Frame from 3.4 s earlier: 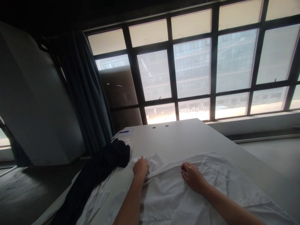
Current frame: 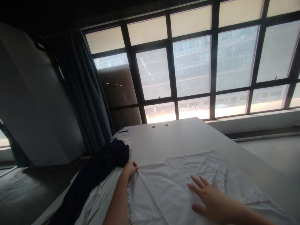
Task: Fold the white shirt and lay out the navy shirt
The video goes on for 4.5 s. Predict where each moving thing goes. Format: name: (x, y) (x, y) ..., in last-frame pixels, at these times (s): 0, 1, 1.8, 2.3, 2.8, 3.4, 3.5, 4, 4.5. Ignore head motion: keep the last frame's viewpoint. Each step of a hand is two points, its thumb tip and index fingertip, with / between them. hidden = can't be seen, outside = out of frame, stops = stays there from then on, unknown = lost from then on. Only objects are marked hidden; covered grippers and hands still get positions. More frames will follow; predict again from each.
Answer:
white shirt: (183, 193) (186, 181) (186, 180) (186, 181) (185, 182) (184, 189) (184, 188) (186, 187) (188, 187)
left hand: (138, 165)/(136, 164) (168, 178)/(164, 166) unknown
right hand: (194, 206)/(187, 184) (190, 158)/(192, 161) (196, 158)/(197, 157) (211, 153)/(212, 159) (191, 165)/(193, 163) (194, 180)/(199, 182) (196, 178)/(201, 181) (226, 193)/(226, 190) (226, 184)/(227, 186)

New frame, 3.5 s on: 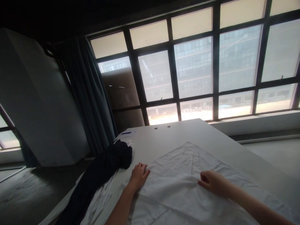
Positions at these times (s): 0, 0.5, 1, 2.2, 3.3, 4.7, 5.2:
white shirt: (187, 191) (192, 190) (194, 189) (191, 191) (194, 191) (205, 186) (205, 186)
left hand: (149, 169)/(149, 166) (151, 164)/(154, 160) (156, 159)/(157, 159) (146, 164)/(143, 168) (171, 182)/(168, 169) unknown
right hand: (200, 181)/(205, 184) (232, 197)/(232, 195) (231, 189)/(232, 190) unknown

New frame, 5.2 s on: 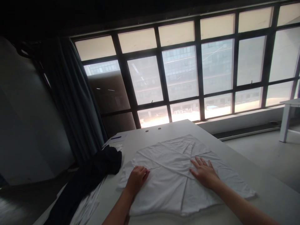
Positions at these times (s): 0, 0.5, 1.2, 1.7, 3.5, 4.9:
white shirt: (180, 175) (180, 175) (173, 173) (173, 174) (163, 166) (164, 176)
left hand: (150, 172)/(151, 173) (154, 220)/(157, 195) (134, 203)/(129, 203) (128, 222)/(131, 203) (118, 192)/(119, 197) (118, 195)/(117, 198)
right hand: (191, 170)/(191, 160) (188, 182)/(183, 173) (190, 208)/(180, 200) (188, 216)/(178, 202) (221, 168)/(223, 173) (221, 171)/(222, 174)

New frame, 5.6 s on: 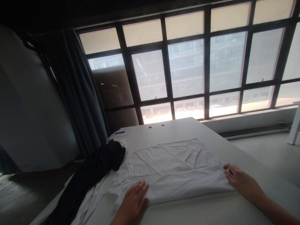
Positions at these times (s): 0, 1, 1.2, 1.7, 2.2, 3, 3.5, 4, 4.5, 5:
white shirt: (171, 174) (172, 172) (173, 172) (173, 172) (175, 171) (176, 173) (176, 181) (172, 174) stops
left hand: (147, 199)/(149, 185) (163, 173)/(163, 173) (164, 173)/(165, 175) (167, 177)/(171, 175) (184, 200)/(186, 180) (151, 191)/(151, 174) (133, 201)/(135, 184) (147, 205)/(155, 195) (172, 202)/(177, 186) (171, 209)/(172, 181)
right hand: (226, 172)/(224, 170) (226, 171)/(228, 170) (225, 172)/(225, 170) (226, 171)/(222, 171) (198, 202)/(186, 186) (212, 178)/(208, 166) (218, 185)/(213, 171) (213, 192)/(201, 185) (183, 194)/(176, 183) (204, 180)/(198, 169)

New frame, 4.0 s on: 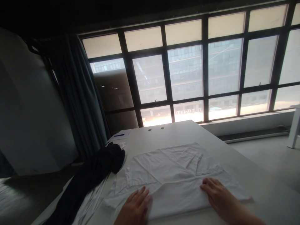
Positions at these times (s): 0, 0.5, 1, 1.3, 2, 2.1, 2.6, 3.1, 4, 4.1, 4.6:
left hand: (146, 209)/(154, 199) (171, 206)/(176, 190) (170, 213)/(171, 185) (170, 212)/(172, 185) unknown
right hand: (212, 196)/(200, 189) (182, 198)/(175, 187) (203, 184)/(198, 173) (204, 184)/(200, 171) (203, 182)/(203, 170) (204, 182)/(203, 170) (203, 179)/(202, 168) (203, 179)/(201, 168) (206, 168)/(206, 169) (204, 162)/(202, 162) (204, 156)/(197, 153)

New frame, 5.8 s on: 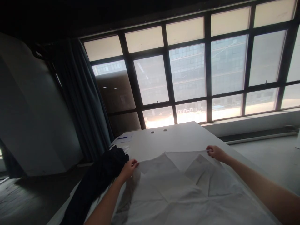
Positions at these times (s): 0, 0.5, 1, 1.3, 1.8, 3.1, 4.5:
white shirt: (180, 195) (181, 201) (184, 204) (187, 202) (189, 200) (180, 202) (183, 201)
left hand: (140, 163)/(138, 166) (133, 185)/(135, 186) (161, 198)/(163, 192) (168, 195)/(170, 192) (166, 190)/(169, 191) (167, 192)/(168, 180) (137, 180)/(137, 172)
right hand: (208, 153)/(206, 153) (222, 173)/(220, 173) (226, 184)/(223, 183) (229, 178)/(225, 176) (232, 180)/(226, 178) (167, 182)/(168, 170) (219, 172)/(219, 165)

